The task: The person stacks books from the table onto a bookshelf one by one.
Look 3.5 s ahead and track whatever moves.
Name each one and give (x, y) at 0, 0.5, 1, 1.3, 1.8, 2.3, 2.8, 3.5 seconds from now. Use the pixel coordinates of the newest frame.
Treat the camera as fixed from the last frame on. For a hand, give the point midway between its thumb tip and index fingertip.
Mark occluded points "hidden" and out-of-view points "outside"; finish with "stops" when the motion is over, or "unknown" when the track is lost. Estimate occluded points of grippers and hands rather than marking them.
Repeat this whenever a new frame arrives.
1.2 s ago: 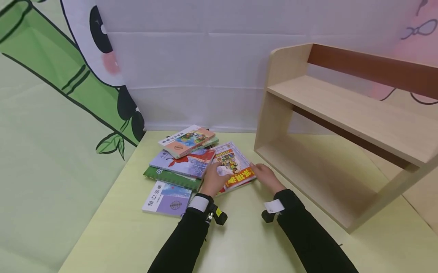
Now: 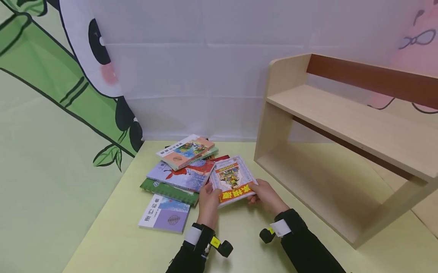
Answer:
white comic book with orange and yellow title: (231, 179) (242, 165) (225, 168) (231, 163) (249, 181) (276, 179) (320, 127) (334, 110)
left hand: (209, 185) (220, 189) (226, 182) (220, 181) (220, 187) (234, 171) (267, 115) (284, 97)
right hand: (240, 184) (252, 179) (242, 191) (238, 196) (295, 178) (318, 173) (358, 129) (331, 130)

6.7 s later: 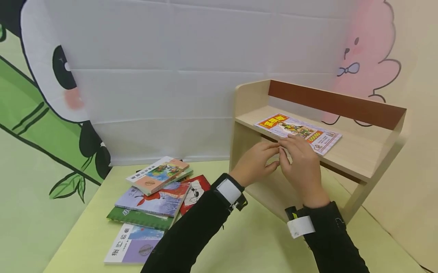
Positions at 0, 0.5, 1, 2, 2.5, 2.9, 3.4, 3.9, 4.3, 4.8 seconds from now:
red Diary of a Wimpy Kid book: (195, 194) (195, 194) (202, 200) (204, 201) (213, 209) (218, 212) (217, 209) (223, 182) (213, 184) (217, 184)
left hand: (274, 155) (230, 193) (192, 200) (192, 204) (192, 208) (202, 211) (192, 212) (191, 203) (207, 203) (204, 204)
right hand: (274, 145) (233, 177) (221, 199) (217, 204) (220, 208) (225, 211) (226, 206) (232, 191) (223, 197) (216, 206)

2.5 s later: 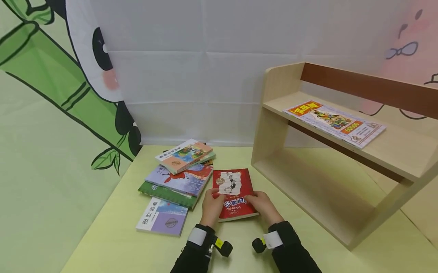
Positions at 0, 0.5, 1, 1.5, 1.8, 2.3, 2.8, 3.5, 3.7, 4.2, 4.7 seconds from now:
red Diary of a Wimpy Kid book: (234, 194) (239, 198) (239, 195) (247, 169) (237, 170) (241, 170) (240, 186) (248, 201) (253, 196) (292, 153) hidden
left hand: (214, 192) (223, 196) (214, 195) (213, 187) (230, 188) (227, 188) (208, 190) (212, 190) (217, 185) (237, 142) unknown
right hand: (241, 195) (246, 198) (247, 193) (255, 179) (246, 184) (239, 191) (281, 180) (274, 196) (279, 192) (316, 159) unknown

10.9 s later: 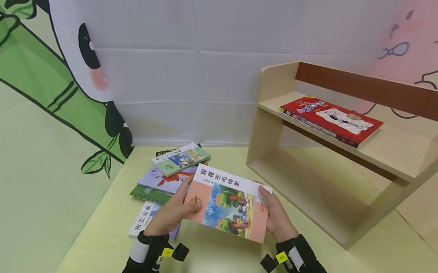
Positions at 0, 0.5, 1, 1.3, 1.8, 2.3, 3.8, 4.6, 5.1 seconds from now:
peach and white picture-cover book: (228, 204) (245, 202) (272, 193) (287, 188) (295, 179) (301, 184) (295, 186) stops
left hand: (193, 185) (211, 180) (238, 172) (253, 167) (264, 166) (271, 169) (179, 156) (154, 166) (156, 149)
right hand: (247, 183) (265, 187) (289, 191) (302, 185) (311, 179) (314, 188) (317, 186) (311, 192) (301, 186)

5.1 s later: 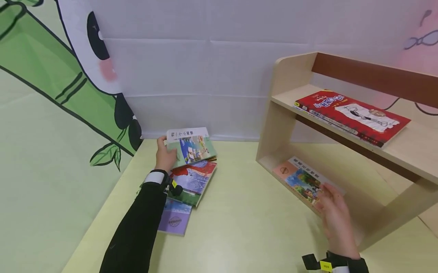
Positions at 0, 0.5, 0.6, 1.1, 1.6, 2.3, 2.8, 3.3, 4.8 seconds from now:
light green and white picture-cover book: (191, 147) (220, 161) (229, 168) (258, 186) (284, 188) (317, 177) (313, 180) (312, 180) (307, 180)
left hand: (166, 143) (187, 148) (193, 152) (218, 166) (246, 163) (277, 159) (276, 164) (279, 169) (237, 165)
right hand: (315, 185) (290, 187) (283, 185) (281, 177) (301, 185) (333, 177) (325, 183) (330, 190) (326, 184)

